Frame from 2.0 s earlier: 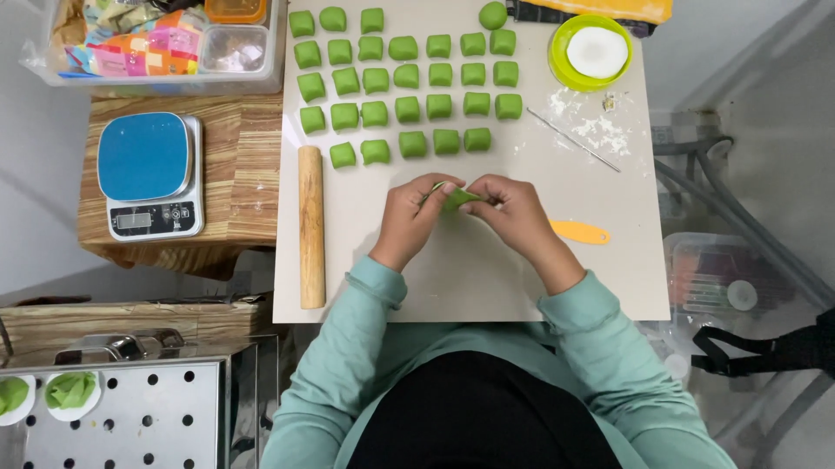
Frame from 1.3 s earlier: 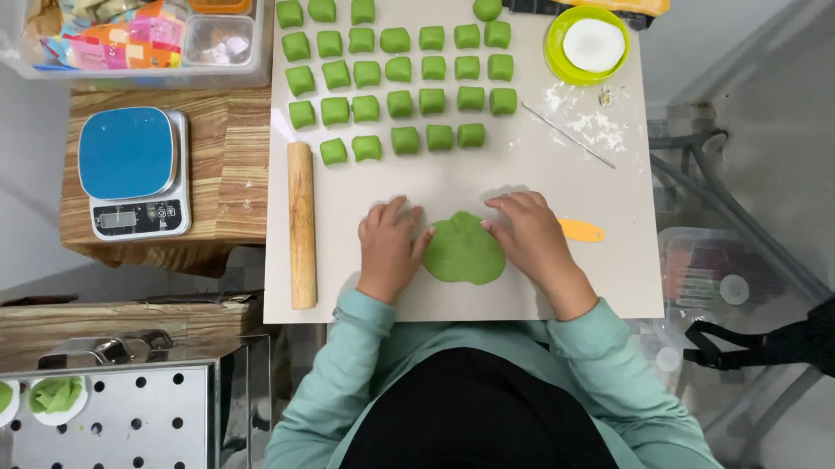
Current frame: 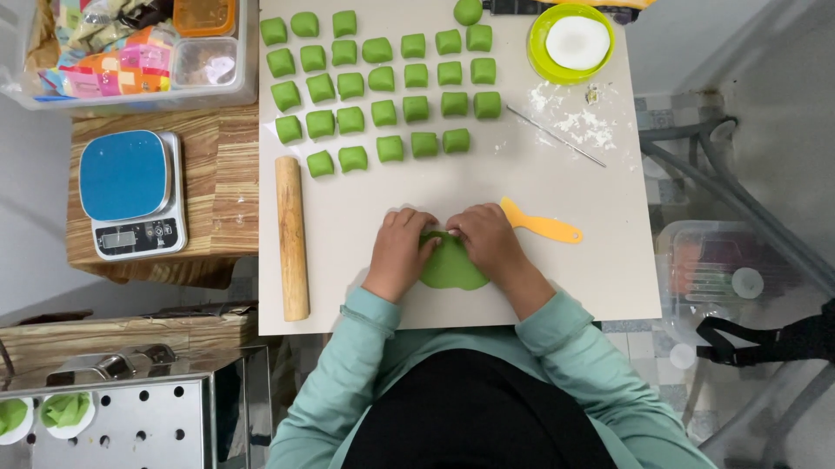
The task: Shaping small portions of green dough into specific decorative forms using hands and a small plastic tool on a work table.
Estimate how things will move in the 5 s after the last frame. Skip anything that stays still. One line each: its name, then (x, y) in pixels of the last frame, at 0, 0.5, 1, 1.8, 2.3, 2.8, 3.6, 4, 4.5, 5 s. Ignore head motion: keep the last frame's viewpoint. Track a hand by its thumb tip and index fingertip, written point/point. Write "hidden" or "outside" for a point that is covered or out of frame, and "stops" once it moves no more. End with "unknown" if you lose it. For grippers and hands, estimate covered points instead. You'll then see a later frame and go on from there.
flattened green dough sheet: (451, 262) (452, 267) (451, 247) (447, 254) (473, 265) (428, 241) stops
left hand: (435, 239)/(432, 225) (441, 246)/(444, 240) (418, 219)/(415, 206) (426, 240)/(421, 222) (453, 263)/(457, 250) (400, 270)/(382, 237) (392, 249)/(390, 251) (393, 253)/(385, 252) (392, 248)/(387, 255) (385, 248)/(373, 233)
right hand: (449, 227)/(450, 229) (459, 239)/(457, 239) (467, 204)/(461, 199) (454, 223)/(451, 208) (501, 226)/(489, 232) (459, 210)/(452, 200) (466, 238)/(470, 221) (467, 237)/(472, 226) stops

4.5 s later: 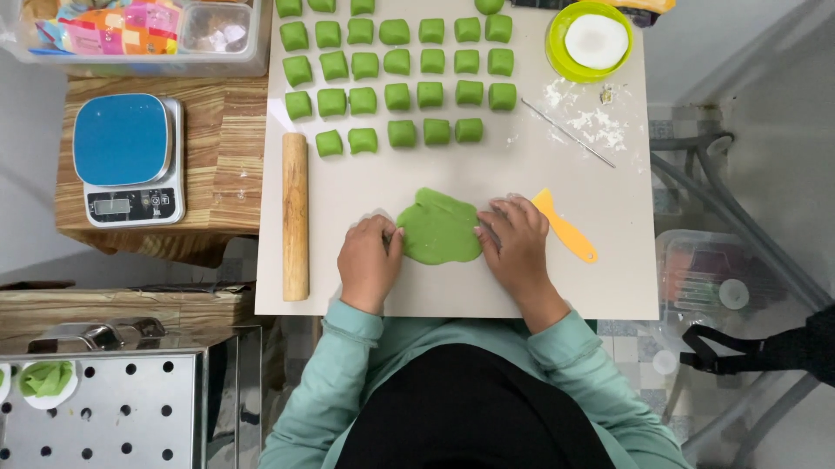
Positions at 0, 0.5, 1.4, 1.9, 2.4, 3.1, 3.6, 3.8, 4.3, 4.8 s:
orange plastic scraper: (562, 225) (562, 225) (562, 225) (562, 225) (562, 225) (529, 214) (545, 224) (548, 220) (540, 229) (523, 232)
left hand: (399, 233)/(393, 239) (392, 232)/(381, 216) (433, 209)/(425, 178) (434, 199)/(435, 195) (425, 202)/(430, 192) (403, 183)/(412, 177) (421, 192)/(423, 185) (420, 185)/(423, 179) stops
right hand: (477, 225)/(482, 218) (479, 225)/(482, 218) (477, 223)/(482, 214) (469, 212)/(470, 194) (449, 204)/(447, 199) (525, 214)/(526, 203) (560, 248)/(578, 240) (559, 245)/(578, 230) (561, 222)/(566, 226) (534, 227)/(530, 222)

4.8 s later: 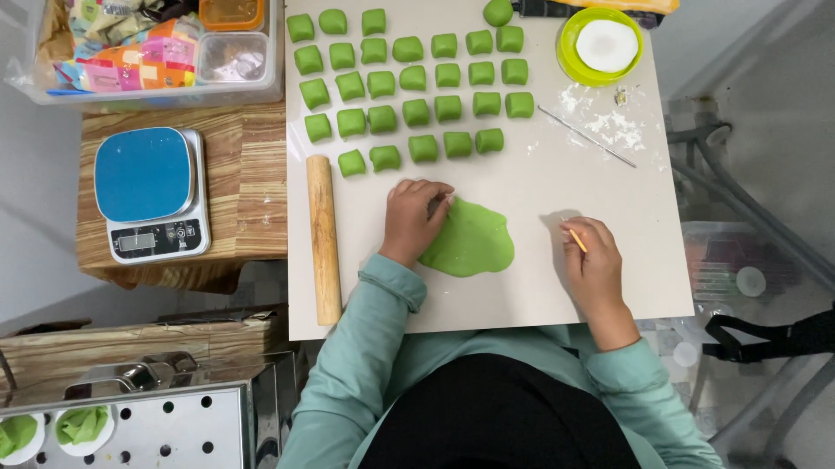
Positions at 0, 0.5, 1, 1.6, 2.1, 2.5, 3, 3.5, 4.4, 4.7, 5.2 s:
orange plastic scraper: (577, 240) (581, 229) (524, 235) (495, 240) (510, 259) (549, 263) (532, 215) (519, 205) (515, 210) (516, 208) (514, 216)
right hand: (570, 232)/(565, 228) (564, 231)/(565, 227) (512, 236)/(510, 230) (480, 240)/(489, 243) (498, 261)/(497, 260) (534, 269)/(535, 269) (515, 220)/(531, 208) (502, 204)/(514, 191) (499, 210)/(509, 204) (501, 209)/(511, 203) (499, 215)/(508, 212)

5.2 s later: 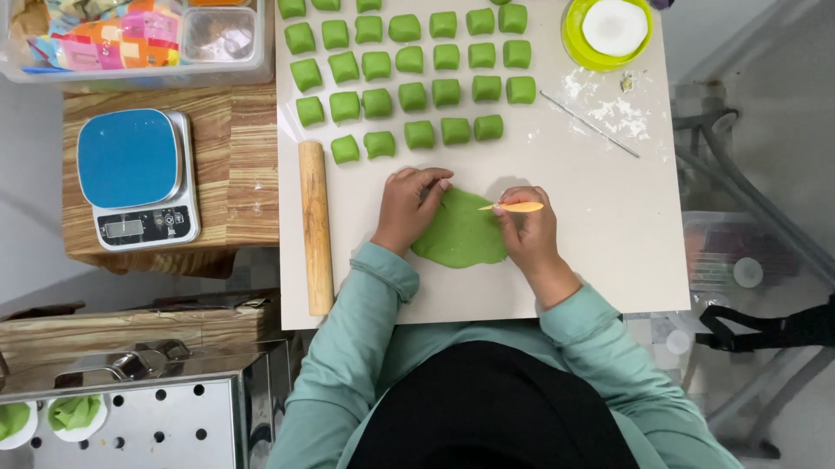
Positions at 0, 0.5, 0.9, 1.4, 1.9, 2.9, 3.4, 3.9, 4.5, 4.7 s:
orange plastic scraper: (513, 207) (499, 216) (500, 215) (544, 192) (556, 191) (474, 200) (472, 201) (455, 164) (451, 205) (416, 205)
left hand: (444, 181)/(450, 175) (444, 181)/(450, 175) (443, 182)/(450, 175) (442, 183)/(450, 176) (441, 182)/(449, 175) (408, 167)/(437, 146) (411, 166)/(439, 149) (447, 195)/(440, 147) (461, 206)/(458, 186) (432, 205)/(428, 197)
right hand: (498, 206)/(507, 203) (486, 217)/(495, 211) (487, 217)/(493, 212) (529, 195)/(536, 191) (542, 184)/(548, 174) (466, 207)/(462, 188) (469, 208)/(459, 194) (450, 174)/(447, 156) (456, 210)/(453, 188) (519, 187)/(524, 167)

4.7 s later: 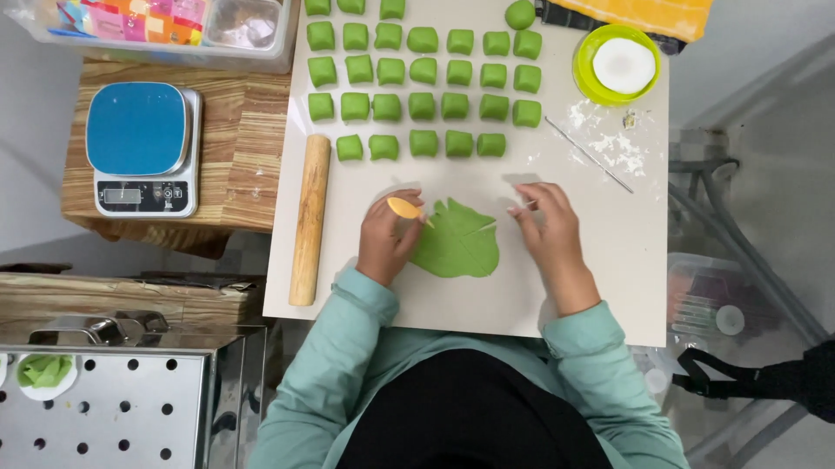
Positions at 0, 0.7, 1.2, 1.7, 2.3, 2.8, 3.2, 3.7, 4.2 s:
orange plastic scraper: (408, 211) (421, 226) (433, 227) (437, 231) (427, 231) (436, 231) (441, 231) (446, 233) (439, 235)
left hand: (424, 213)/(421, 204) (432, 229)/(425, 220) (440, 232)/(432, 227) (441, 235)/(433, 224) (438, 237)/(428, 234) (440, 237)/(433, 229) (443, 237)/(434, 228) (445, 238)/(439, 227) (439, 238)/(432, 218)
right hand: (511, 206)/(518, 187) (553, 193)/(553, 182) stops

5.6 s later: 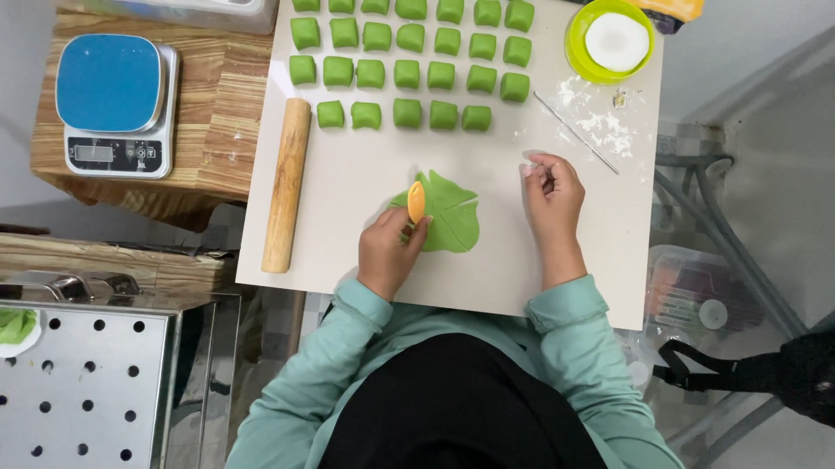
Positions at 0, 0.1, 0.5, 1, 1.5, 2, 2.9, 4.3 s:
orange plastic scraper: (416, 205) (417, 204) (427, 226) (423, 254) (438, 231) (532, 200) stops
left hand: (424, 220)/(418, 222) (425, 220)/(418, 222) (430, 227)/(427, 231) (427, 258)/(420, 262) (465, 248)/(441, 242) (405, 200)/(397, 177) (423, 187)/(422, 185) (416, 201)/(417, 202)
right hand: (530, 171)/(531, 161) (530, 171)/(530, 160) (528, 171)/(528, 161) (527, 177)/(527, 167) (483, 247)/(467, 231) (557, 214)/(554, 209) (440, 176)/(432, 167) (431, 191)/(431, 191)

